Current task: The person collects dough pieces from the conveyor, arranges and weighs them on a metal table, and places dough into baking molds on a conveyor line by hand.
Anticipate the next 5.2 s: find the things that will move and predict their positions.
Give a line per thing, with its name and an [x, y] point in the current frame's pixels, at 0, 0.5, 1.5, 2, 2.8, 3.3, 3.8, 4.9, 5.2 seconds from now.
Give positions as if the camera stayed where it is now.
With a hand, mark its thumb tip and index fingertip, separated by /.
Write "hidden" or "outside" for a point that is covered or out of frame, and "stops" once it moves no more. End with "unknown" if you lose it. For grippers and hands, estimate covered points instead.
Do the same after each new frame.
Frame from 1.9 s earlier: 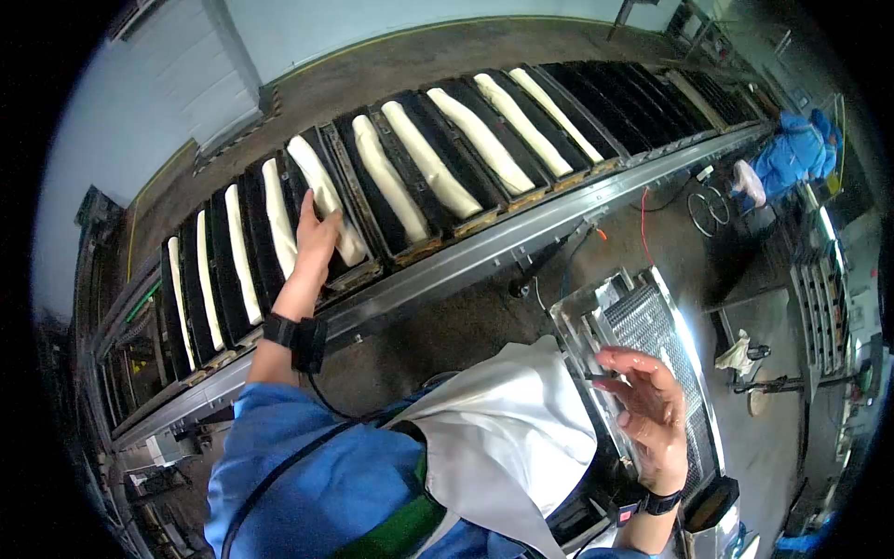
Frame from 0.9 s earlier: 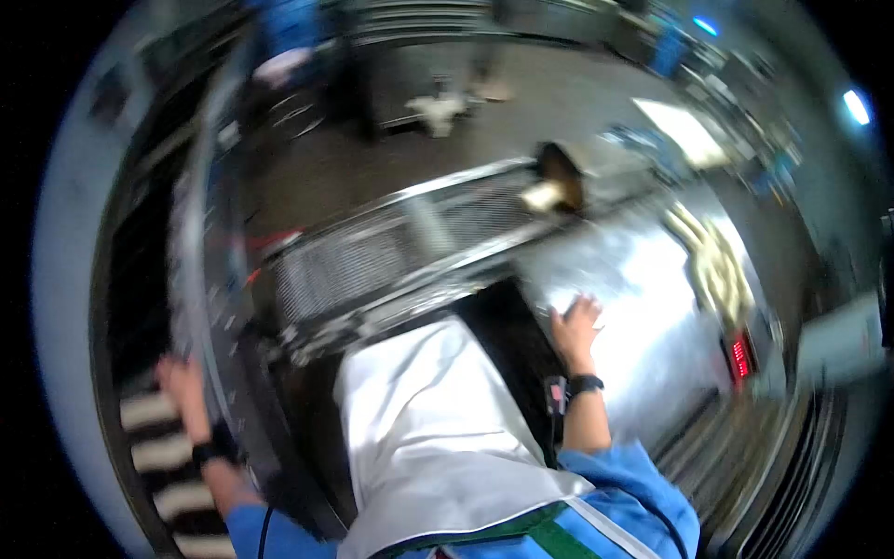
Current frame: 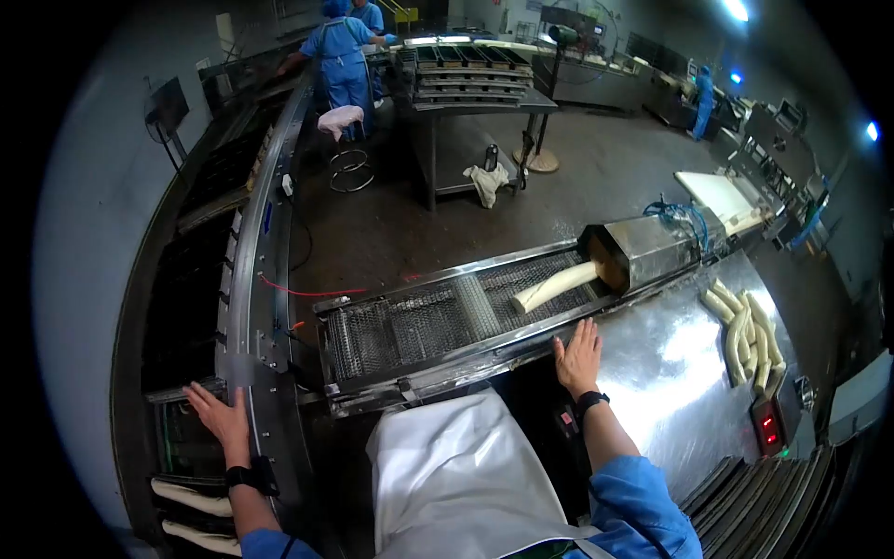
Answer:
pale dough log: [556, 286] [527, 288] [627, 372] [625, 334] stops
pale dough log: hidden hidden [568, 277] [568, 277] [568, 277] [568, 277] [568, 277] [570, 329] [654, 356]
left hand: [227, 385]/[187, 385] [274, 426]/[269, 393] [273, 427]/[266, 401] [270, 425]/[266, 402] [273, 425]/[267, 398] [272, 423]/[268, 399] [270, 422]/[266, 398] [270, 427]/[266, 404] [267, 428]/[263, 407]
right hand: [558, 340]/[585, 321] [507, 314]/[508, 291] [626, 400]/[638, 380] [554, 352]/[555, 348] [376, 462]/[383, 456] [411, 465]/[411, 458] [477, 364]/[463, 348] [638, 358]/[644, 352] [647, 404]/[654, 398]

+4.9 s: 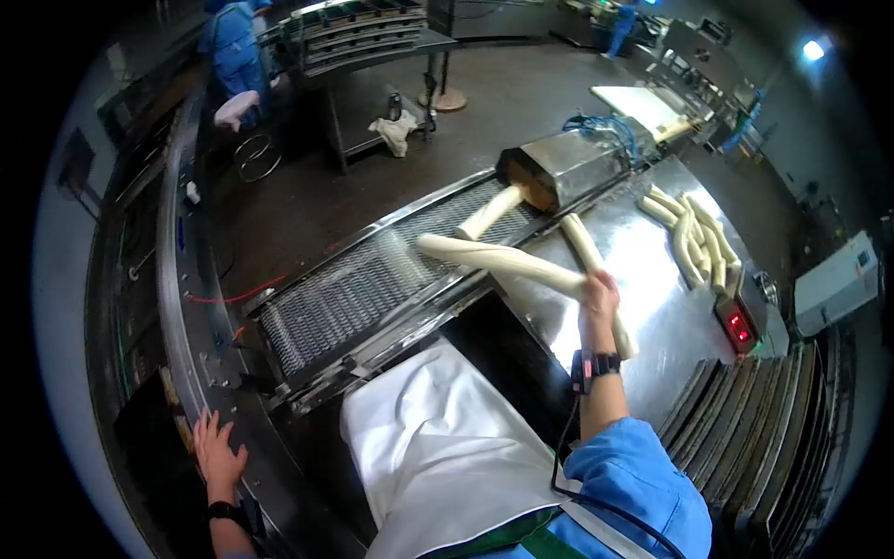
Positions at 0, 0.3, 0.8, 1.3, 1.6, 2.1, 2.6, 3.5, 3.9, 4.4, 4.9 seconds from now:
pale dough log: [591, 261] [591, 261] [591, 261] [591, 261] [591, 261] [612, 269] stops
pale dough log: [506, 261] [602, 274] [618, 277] [618, 277] [618, 277] [597, 264] [596, 273] stops
pale dough log: [492, 211] [492, 211] [476, 220] [517, 263] [589, 286] [577, 277] [583, 294] [620, 288] [713, 285] [731, 297] [755, 298]
pale dough log: hidden hidden hidden hidden [532, 209] [532, 209] [532, 209] [492, 231] [449, 243] [623, 322] [623, 322]
left hand: [242, 451]/[230, 428] [240, 453]/[228, 432] [238, 453]/[227, 434] [239, 451]/[229, 432] [238, 452]/[228, 433] [244, 451]/[229, 428] [243, 454]/[230, 433] [398, 276]/[395, 244] [420, 255]/[408, 241] [580, 376]/[598, 331] [559, 346]/[596, 330]
right hand: [586, 278]/[590, 271] [607, 323]/[613, 315] [406, 281]/[392, 262] [558, 276]/[560, 270] [613, 325]/[641, 308] [577, 300]/[612, 273] [578, 283]/[589, 273] [627, 288]/[617, 295] [719, 293]/[717, 281] [747, 293]/[744, 298] [748, 292]/[755, 299]

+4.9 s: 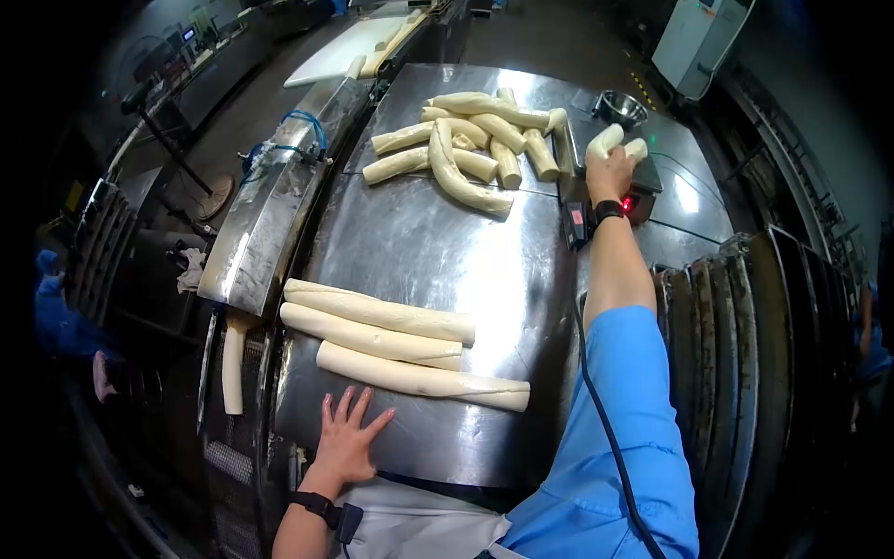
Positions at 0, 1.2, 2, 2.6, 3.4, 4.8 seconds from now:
pale dough log: [610, 145] [587, 168] [415, 203] stops
pale dough log: [422, 380] [422, 380] [394, 366] [348, 365] [389, 376] [389, 376]
pale dough log: [233, 366] [233, 366] [233, 366] [234, 529] [568, 111] [599, 177]
pale dough log: hidden hidden [214, 416] [214, 416] [214, 416] [225, 480]
left hand: [371, 460]/[395, 413] [369, 458]/[396, 413] [251, 493]/[222, 476] [254, 526]/[239, 511] [386, 462]/[393, 414] [240, 515]/[225, 513]
right hand: [593, 152]/[609, 150] [572, 170]/[582, 168] [441, 401]/[400, 332] [381, 400]/[387, 365] [567, 135]/[576, 114] [555, 190]/[572, 157]

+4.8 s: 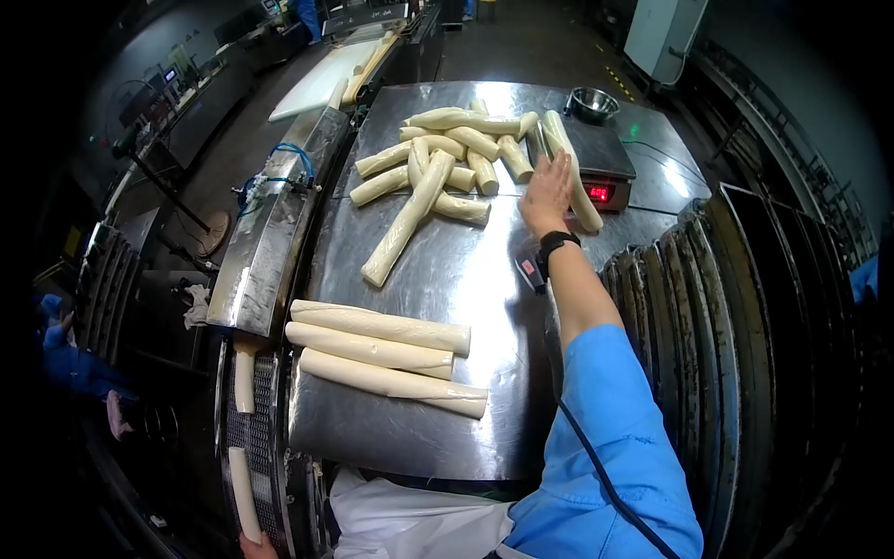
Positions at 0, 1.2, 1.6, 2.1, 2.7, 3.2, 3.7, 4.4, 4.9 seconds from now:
pale dough log: [381, 326] [339, 386] outside hidden hidden hidden hidden hidden hidden
pale dough log: [370, 349] [345, 432] outside hidden hidden hidden hidden hidden hidden
pale dough log: [393, 383] [334, 445] outside hidden hidden hidden hidden hidden hidden
pale dough log: [571, 172] [352, 358] [300, 556] hidden hidden hidden outside outside hidden
pale dough log: [244, 496] [331, 503] outside hidden hidden hidden hidden hidden hidden
pale dough log: [244, 377] [244, 377] [244, 377] [244, 377] [247, 432] [287, 332] [406, 268] hidden hidden
pale dough log: hidden hidden hidden hidden [229, 501] [229, 501] [229, 501] [244, 526] [234, 477]
left hand: [261, 530]/[246, 530] [336, 487]/[340, 458] outside unknown
right hand: [530, 190]/[542, 157] [388, 406]/[371, 408] outside unknown

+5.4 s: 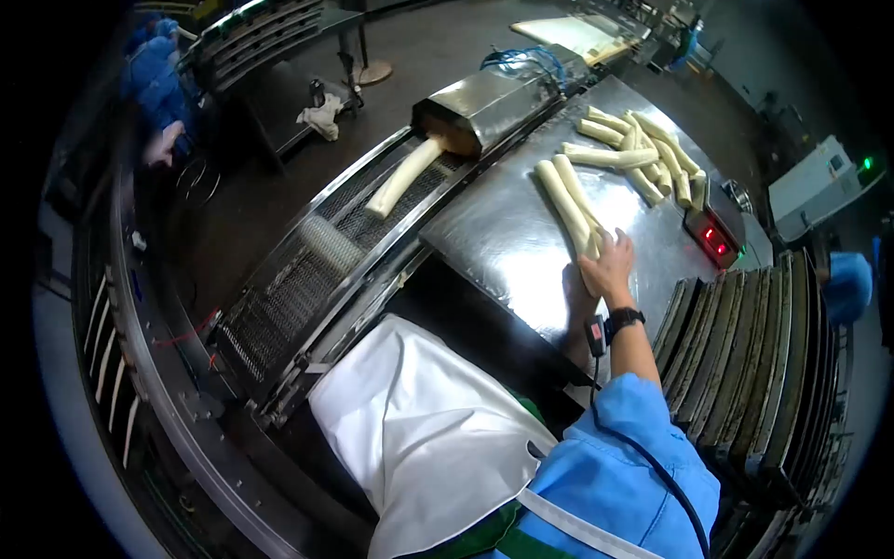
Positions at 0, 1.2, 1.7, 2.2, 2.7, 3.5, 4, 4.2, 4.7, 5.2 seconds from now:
pale dough log: [581, 196] [543, 208] [552, 195] [578, 216] stops
pale dough log: hidden [524, 208] [534, 209] [568, 231] stops
pale dough log: [405, 176] [374, 207] [351, 242] [321, 266] [458, 303] [525, 212] [553, 242] stops
pale dough log: hidden hidden [406, 153] [406, 153] [406, 153] [376, 201] [378, 222] [365, 233] [393, 271] [479, 248]

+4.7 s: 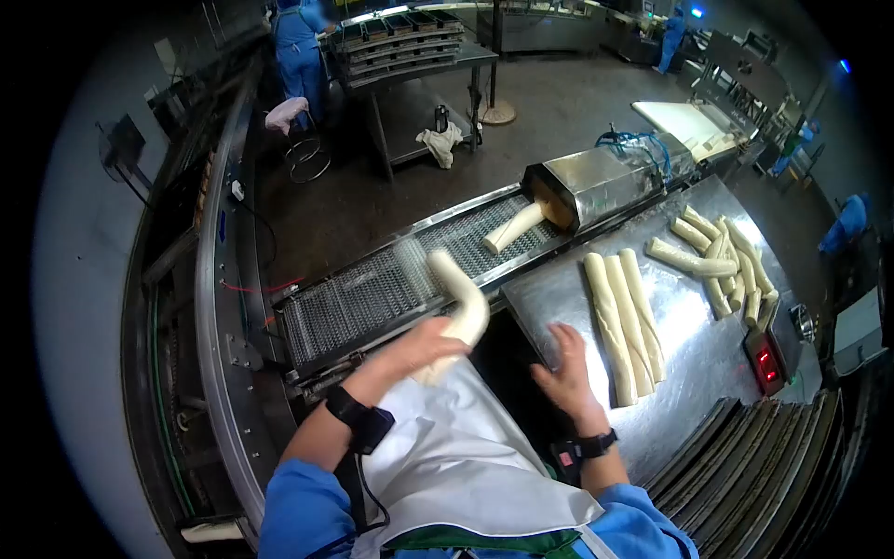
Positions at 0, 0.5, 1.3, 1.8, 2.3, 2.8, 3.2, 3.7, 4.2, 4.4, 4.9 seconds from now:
pale dough log: [467, 313] [547, 317] [607, 305] [604, 311] [790, 285] [789, 330] [789, 337] [789, 337] [778, 320] [685, 314] [659, 303]
pale dough log: [514, 228] [514, 228] [471, 244] [471, 254] [610, 349] [612, 360] stops
pale dough log: hidden hidden hidden [578, 233] [578, 233] [578, 233] [578, 233] [578, 233] [578, 233] [578, 233] [387, 287]
left hand: [463, 347]/[465, 338] [451, 261]/[496, 266] [414, 282]/[407, 257] [448, 289]/[441, 270] [588, 371]/[586, 331] [551, 380]/[587, 339] [550, 381]/[586, 339] [550, 379]/[587, 339] [554, 382]/[598, 341] [552, 382]/[593, 340] [367, 324]/[353, 302]
right hand: [544, 367]/[559, 324] [571, 371]/[573, 362] [612, 362]/[626, 343] [599, 317]/[603, 317] [786, 299]/[792, 288] [779, 334]/[787, 335] [769, 294]/[791, 291] [758, 293]/[778, 285] [766, 328]/[771, 327] [688, 318]/[695, 306] [607, 389]/[608, 332]

